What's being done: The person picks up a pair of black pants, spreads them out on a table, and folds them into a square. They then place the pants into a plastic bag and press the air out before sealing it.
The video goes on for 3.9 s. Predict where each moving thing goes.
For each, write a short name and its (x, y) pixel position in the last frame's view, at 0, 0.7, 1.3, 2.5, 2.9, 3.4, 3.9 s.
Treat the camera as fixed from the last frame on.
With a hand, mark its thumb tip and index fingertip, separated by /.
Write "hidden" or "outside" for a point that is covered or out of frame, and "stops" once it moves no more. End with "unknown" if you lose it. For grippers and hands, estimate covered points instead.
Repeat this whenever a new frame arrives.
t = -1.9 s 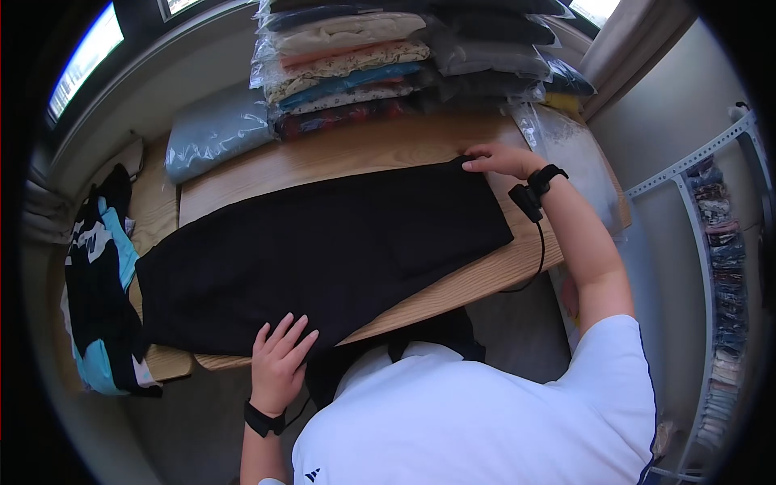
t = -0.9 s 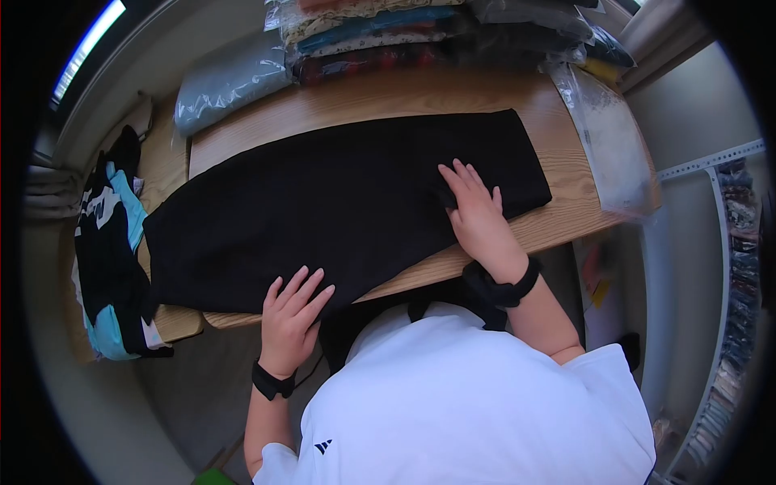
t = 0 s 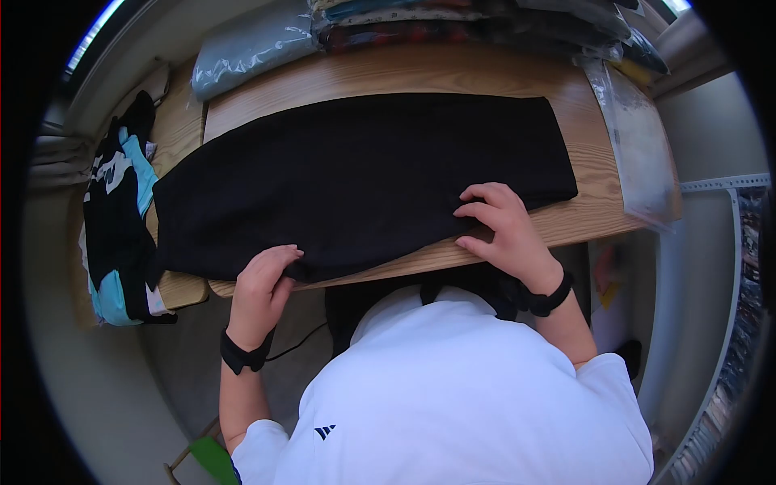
black pants: (358, 182) (342, 170) (342, 168) (386, 162) (376, 158) (307, 176) (295, 180)
left hand: (286, 278)/(295, 258) (285, 202)/(275, 217) (279, 207)/(275, 206) (366, 256)/(360, 216) (378, 254)/(371, 214) (376, 259)/(367, 226) (340, 260)/(337, 236)
right hand: (465, 242)/(463, 216) (454, 209)/(458, 201) (394, 247)/(366, 222) (584, 160)/(578, 159) (558, 161)/(547, 151) (392, 205)/(357, 175) (366, 238)/(337, 194)

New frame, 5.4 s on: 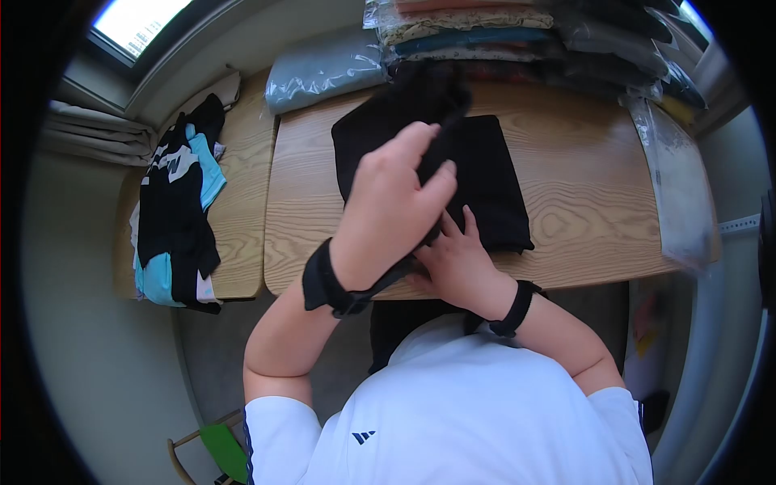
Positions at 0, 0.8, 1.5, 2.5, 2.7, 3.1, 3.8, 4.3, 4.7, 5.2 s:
black pants: (436, 164) (439, 196) (444, 196) (445, 189) (489, 179) (505, 179) stops
clear plastic bag: (677, 184) (677, 184) (677, 184) (677, 184) (677, 184) (685, 175) (680, 179) (695, 193) (515, 181) (446, 174)
left hand: (441, 167)/(427, 146) (370, 283)/(386, 241) (371, 277)/(397, 247) (387, 279)/(399, 250) (394, 273)/(392, 244) (398, 275)/(394, 250) (400, 275)/(394, 256) (399, 269)/(397, 241) (378, 270)/(411, 241) (354, 232)/(352, 198)
right hand: (414, 276)/(402, 233) (525, 225)/(538, 222) (513, 154)/(523, 169) (503, 167)/(497, 157) (547, 176)/(543, 164) (664, 195)/(673, 195) (671, 198)/(670, 197) (702, 175)/(695, 172) (431, 245)/(433, 243) (418, 277)/(417, 265)

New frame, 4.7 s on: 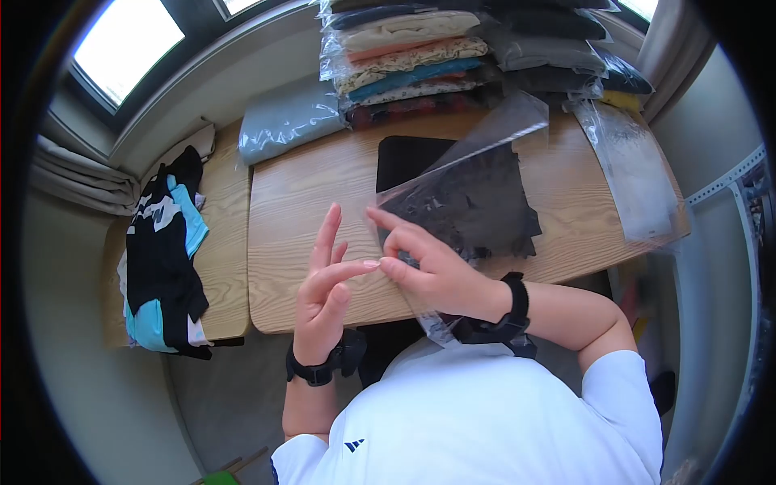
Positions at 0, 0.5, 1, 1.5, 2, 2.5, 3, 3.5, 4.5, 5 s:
black pants: (456, 200) (456, 200) (454, 204) (503, 223) (509, 227) (511, 229) (522, 226) (533, 216) (412, 287) (377, 241)
clear plastic bag: (458, 200) (401, 204) (302, 215) (321, 232) (321, 232) (321, 232) (321, 232) (321, 232) (317, 219) (339, 210)
left hand: (343, 287)/(369, 261) (326, 264)/(321, 235) (247, 269)/(234, 248) (274, 295)/(267, 263) (474, 248)/(463, 227) (516, 248)/(507, 197) (549, 301)/(555, 261) (327, 349)/(316, 313) (310, 321)/(300, 264) (376, 306)/(388, 245)
right hand: (388, 264)/(391, 263) (383, 295)/(381, 284) (504, 203)/(513, 197) (554, 234)/(550, 219) (567, 252)/(581, 207) (553, 252)/(540, 230) (546, 235)/(539, 231) (552, 228)/(546, 219) (422, 297)/(420, 286) (395, 252)/(398, 251)

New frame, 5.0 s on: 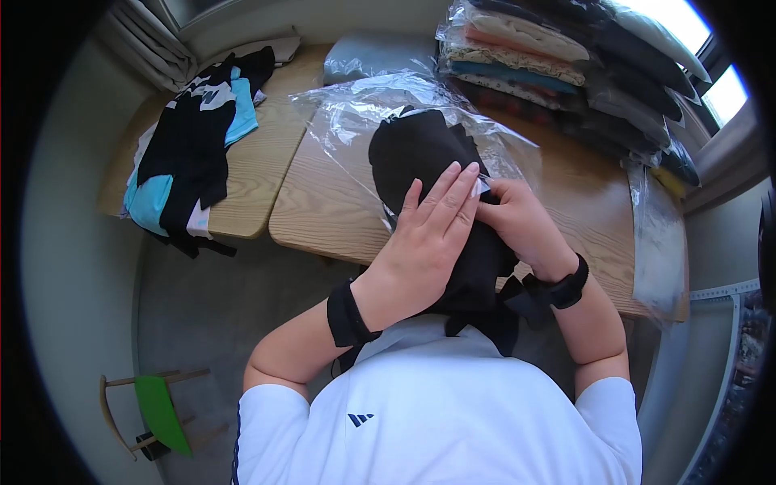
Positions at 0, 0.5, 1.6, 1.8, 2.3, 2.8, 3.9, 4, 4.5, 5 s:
black pants: (436, 194) (397, 163) (399, 201) (396, 202) (356, 166) (318, 163) (311, 170) (309, 169) (310, 164) (320, 163)
clear plastic bag: (412, 152) (400, 163) (400, 201) (398, 201) (367, 185) (334, 187) (325, 197) (323, 196) (322, 192) (336, 194)
left hand: (432, 242)/(477, 186) (416, 272)/(462, 229) (369, 301)/(350, 281) (377, 314)/(354, 314) (360, 304)/(357, 308) (350, 306)/(347, 310) (327, 304)/(321, 313) (325, 304)/(321, 315) (292, 304)/(303, 313) (291, 257)/(293, 275)
right hand: (464, 203)/(463, 206) (424, 175)/(430, 156) (419, 266)/(408, 210) (413, 268)/(397, 215) (376, 230)/(352, 188) (365, 218)/(366, 176) (372, 194)/(360, 181) (356, 209)/(332, 186) (371, 295)/(350, 274) (421, 181)/(426, 200)

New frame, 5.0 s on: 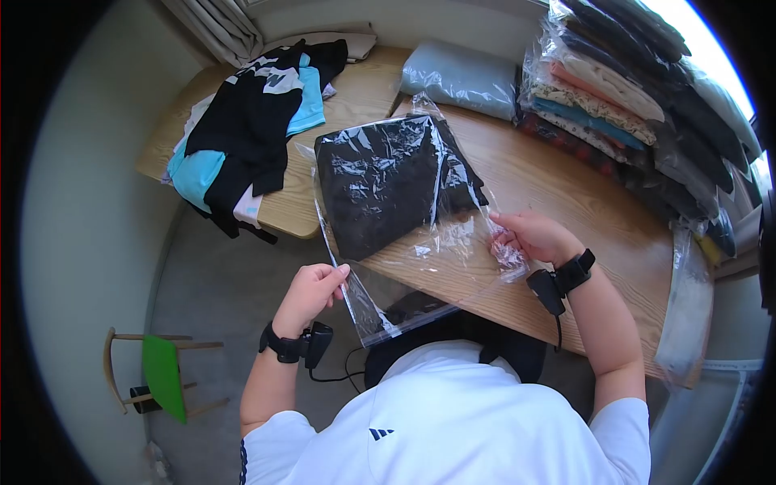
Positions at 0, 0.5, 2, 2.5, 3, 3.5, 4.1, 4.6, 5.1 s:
black pants: (394, 179) (427, 135) (536, 237) (534, 249) (532, 250) (527, 240) stops
clear plastic bag: (406, 216) (433, 111) (530, 276) (540, 256) (540, 253) (537, 253) (530, 239) stops
left hand: (347, 269)/(345, 287) (257, 116)/(249, 139) (437, 299)/(462, 289) (450, 255)/(452, 278) (456, 231)/(449, 262) (458, 242)/(445, 254) (514, 286)/(535, 238) unknown
right hand: (492, 218)/(490, 237) (590, 86)/(583, 100) (574, 329)/(566, 312) (605, 301)/(589, 312) (617, 299)/(605, 308) (528, 279)/(549, 249) (534, 274)/(549, 239) unknown

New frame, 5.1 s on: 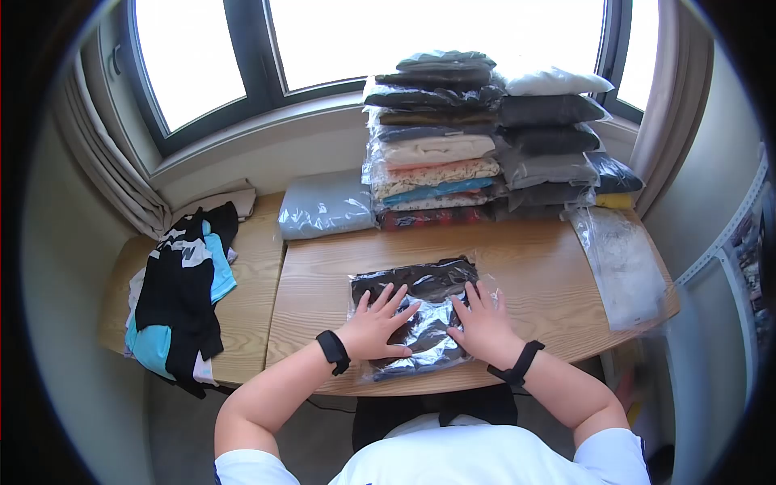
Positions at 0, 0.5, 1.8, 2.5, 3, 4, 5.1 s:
black pants: (417, 315) (417, 315) (422, 317) (423, 311) (412, 308) (414, 330) (313, 186)
clear plastic bag: (417, 318) (417, 318) (422, 319) (423, 312) (415, 308) (412, 330) (312, 185)
left hand: (411, 354)/(418, 307) (398, 360)/(402, 317) (391, 387)/(399, 366) (376, 365)/(378, 347) (340, 308)/(337, 318) (351, 337)/(347, 342) (275, 202)/(273, 187)
right hand: (448, 334)/(448, 300) (453, 345)/(435, 316) (498, 358)/(481, 336) (501, 346)/(489, 319) (483, 332)/(475, 315) (474, 313)/(472, 314) (325, 179)/(343, 160)

